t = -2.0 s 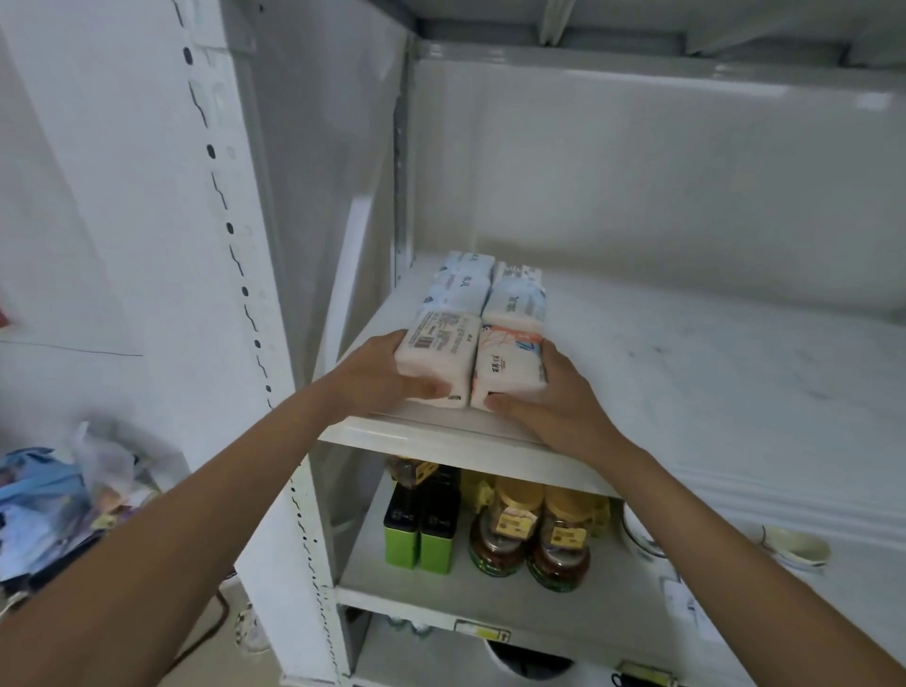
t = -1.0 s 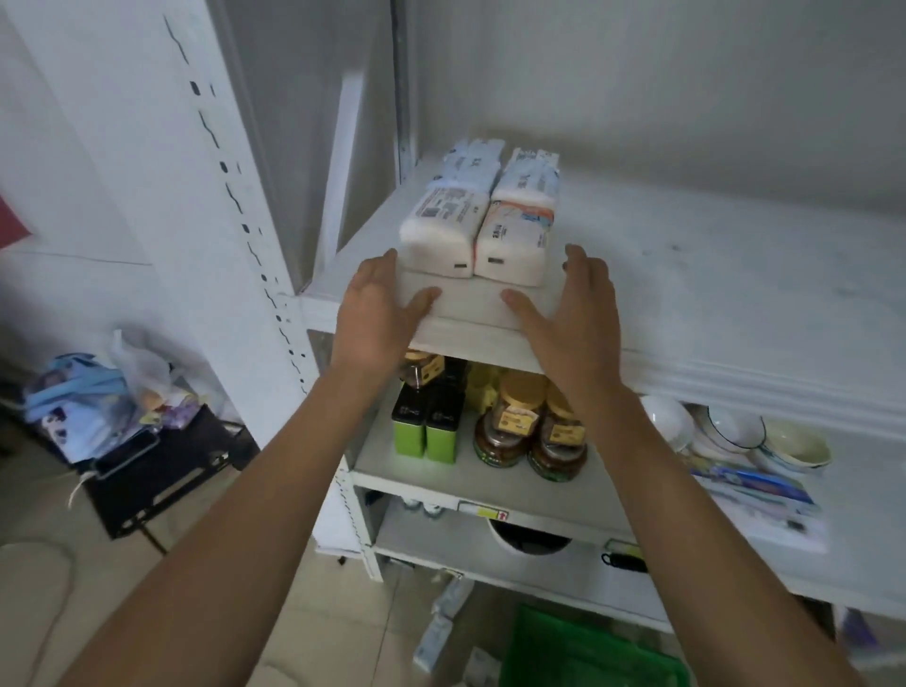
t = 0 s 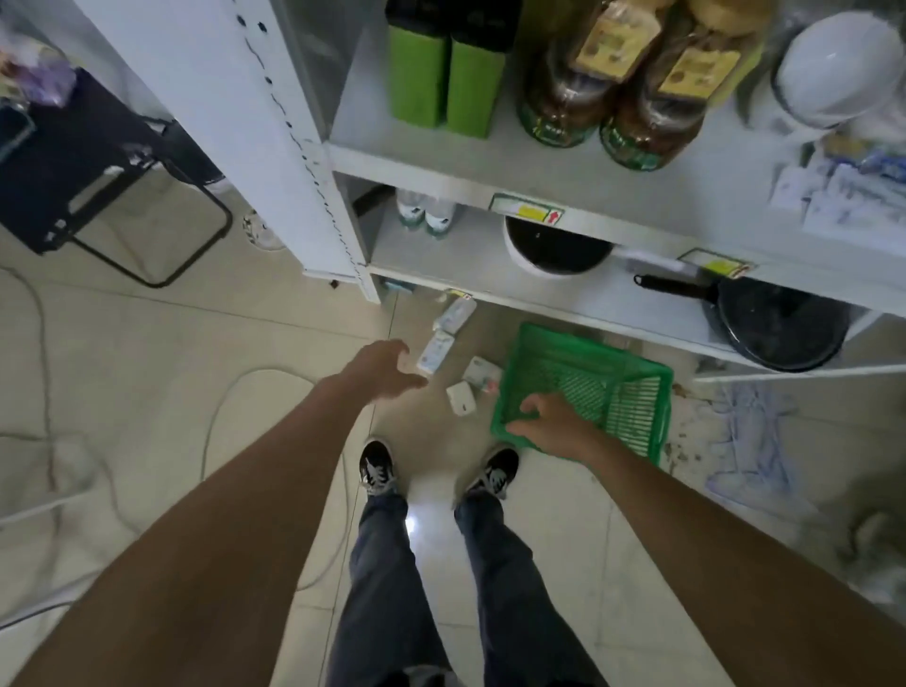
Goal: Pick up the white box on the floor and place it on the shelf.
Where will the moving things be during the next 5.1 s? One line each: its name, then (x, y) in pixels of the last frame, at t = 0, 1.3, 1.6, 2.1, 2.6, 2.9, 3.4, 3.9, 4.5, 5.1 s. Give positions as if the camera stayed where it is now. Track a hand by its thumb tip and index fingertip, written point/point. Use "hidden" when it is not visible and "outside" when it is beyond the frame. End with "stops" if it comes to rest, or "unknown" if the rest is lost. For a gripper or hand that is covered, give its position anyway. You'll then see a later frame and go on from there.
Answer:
white tissue pack with barcode: (435, 353) (435, 353) (444, 352) (430, 371) (427, 380) (426, 382) (420, 353) (397, 294) (316, 243) hidden
white and pale blue tissue pack: (462, 398) (462, 398) (458, 396) (446, 417) (448, 417) (450, 408) (447, 376) (445, 321) (428, 268) outside
left hand: (427, 382)/(404, 355) (435, 371)/(415, 357) (442, 367)/(427, 351) (421, 413)/(411, 394) (422, 417)/(415, 407) (429, 420)/(425, 413) (420, 396)/(416, 389) (406, 337)/(402, 329) (364, 281)/(354, 272) outside/(325, 13)
right hand: (508, 429)/(522, 421) (440, 391)/(456, 377) (450, 387)/(462, 382) (448, 421)/(459, 418) (442, 418)/(454, 416) (446, 404)/(453, 409) (441, 371)/(443, 373) (434, 314)/(440, 319) (415, 245)/(427, 266) outside

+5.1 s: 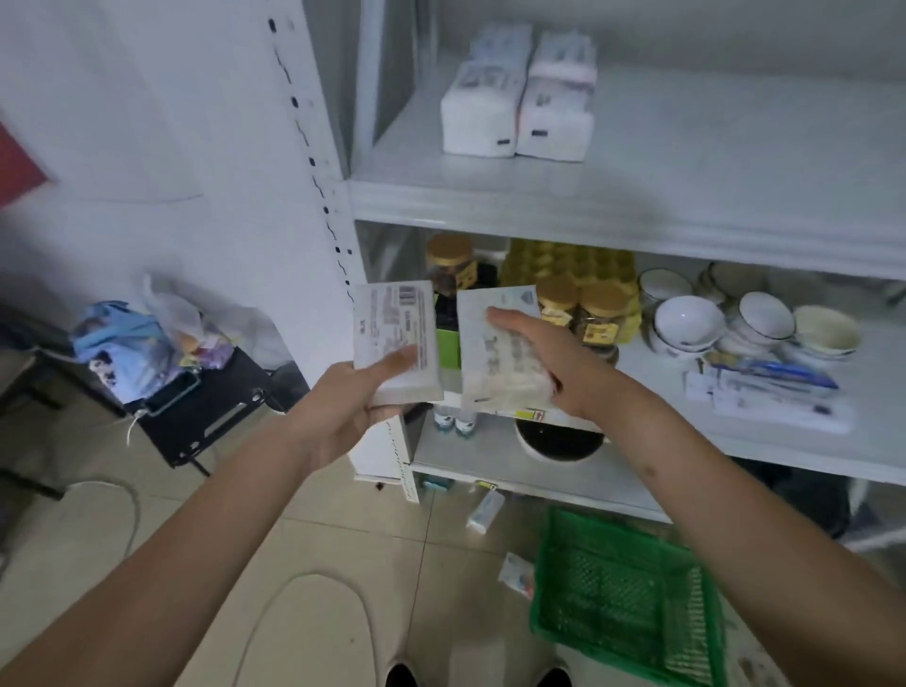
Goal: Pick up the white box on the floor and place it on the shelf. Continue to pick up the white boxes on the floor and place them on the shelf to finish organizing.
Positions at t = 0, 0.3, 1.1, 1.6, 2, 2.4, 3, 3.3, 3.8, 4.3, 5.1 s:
white tissue pack with barcode: (396, 341) (494, 240) (658, 118) (660, 114) (651, 84) (627, 54) (637, 32) (631, 55) (631, 55) hidden hidden
white and pale blue tissue pack: (503, 348) (616, 262) (752, 132) (767, 113) (733, 88) (686, 64) (701, 36) (694, 62) (694, 62) hidden hidden
left hand: (418, 357)/(414, 355) (526, 253)/(508, 255) (704, 81)/(660, 86) (668, 201)/(648, 149) (702, 133)/(664, 89) (669, 103)/(633, 54) (676, 111)/(669, 48) (662, 126)/(636, 68) (550, 227)/(558, 196) (484, 453)/(489, 435) (465, 580)/(463, 567)
right hand: (483, 321)/(478, 330) (603, 224)/(586, 247) (778, 87)/(768, 117) (752, 174)/(800, 87) (712, 149)/(745, 80) (667, 114)/(688, 68) (656, 125)/(673, 62) (676, 138)/(687, 102) (665, 236)/(658, 229) (539, 479)/(541, 491) (501, 563)/(501, 573)

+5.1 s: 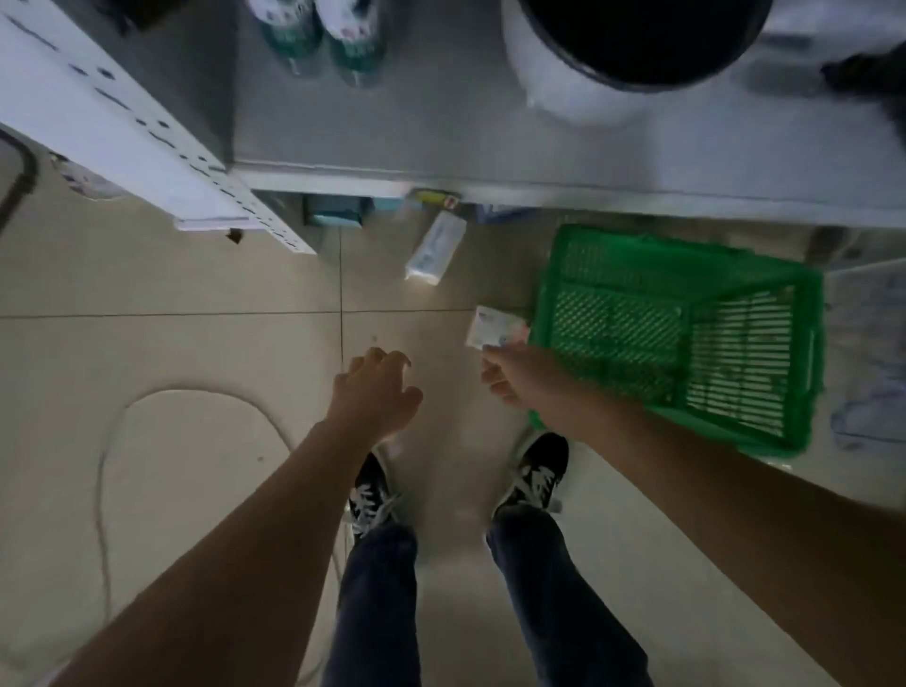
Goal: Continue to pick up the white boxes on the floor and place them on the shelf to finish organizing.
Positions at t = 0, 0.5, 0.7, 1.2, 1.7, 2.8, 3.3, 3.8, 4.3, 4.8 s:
pale blue-white tissue pack: (436, 248) (436, 248) (436, 248) (413, 290) (409, 327) (432, 340) (450, 334) hidden hidden hidden
white and orange tissue pack: (497, 330) (497, 330) (484, 326) (474, 360) (463, 361) (487, 342) (540, 337) outside hidden hidden
left hand: (415, 391)/(407, 364) (419, 320)/(401, 290) (447, 291)/(417, 259) (394, 328)/(389, 292) (403, 347)/(381, 302) (445, 379)/(445, 347) (469, 401)/(458, 363) unknown
right hand: (483, 352)/(486, 370) (478, 338)/(500, 312) (480, 349)/(503, 304) (455, 346)/(490, 350) (455, 345)/(472, 353) (468, 342)/(470, 337) (509, 337)/(506, 328) unknown

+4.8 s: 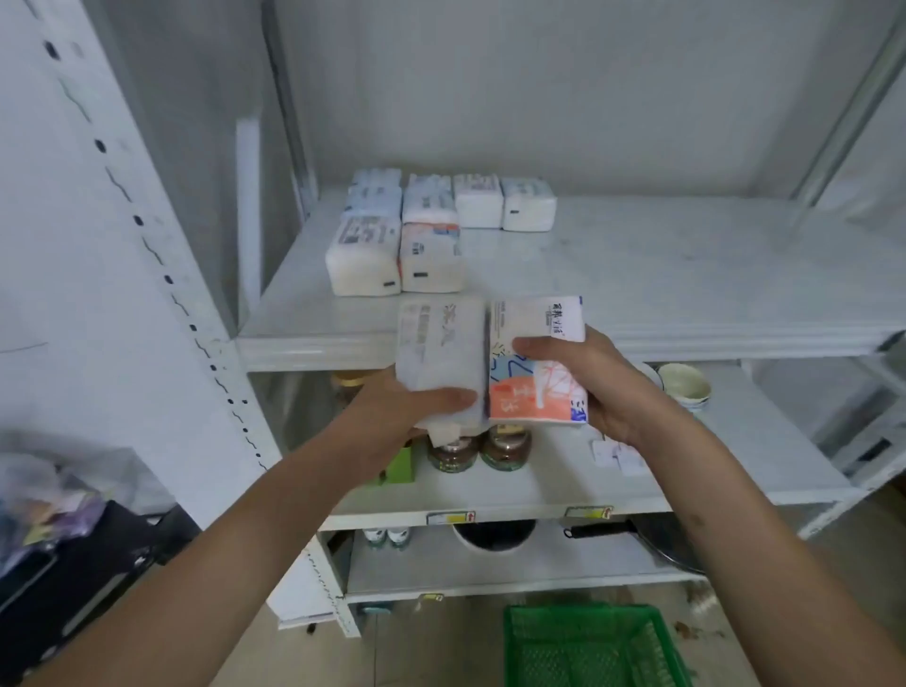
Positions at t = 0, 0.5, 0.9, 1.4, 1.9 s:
pale blue-white tissue pack: (442, 361) (519, 252) (523, 261) (524, 249) (499, 223)
white and orange tissue pack: (538, 360) (587, 261) (583, 267) (581, 258) (549, 235)
left hand: (477, 406)/(467, 365) (553, 262)/(510, 251) (543, 273)/(508, 252) (555, 332)/(525, 263) (540, 282)/(502, 236)
right hand: (518, 353)/(516, 338) (576, 250)/(575, 258) (589, 253)/(590, 244) (583, 313)/(583, 271) (561, 276)/(550, 235)

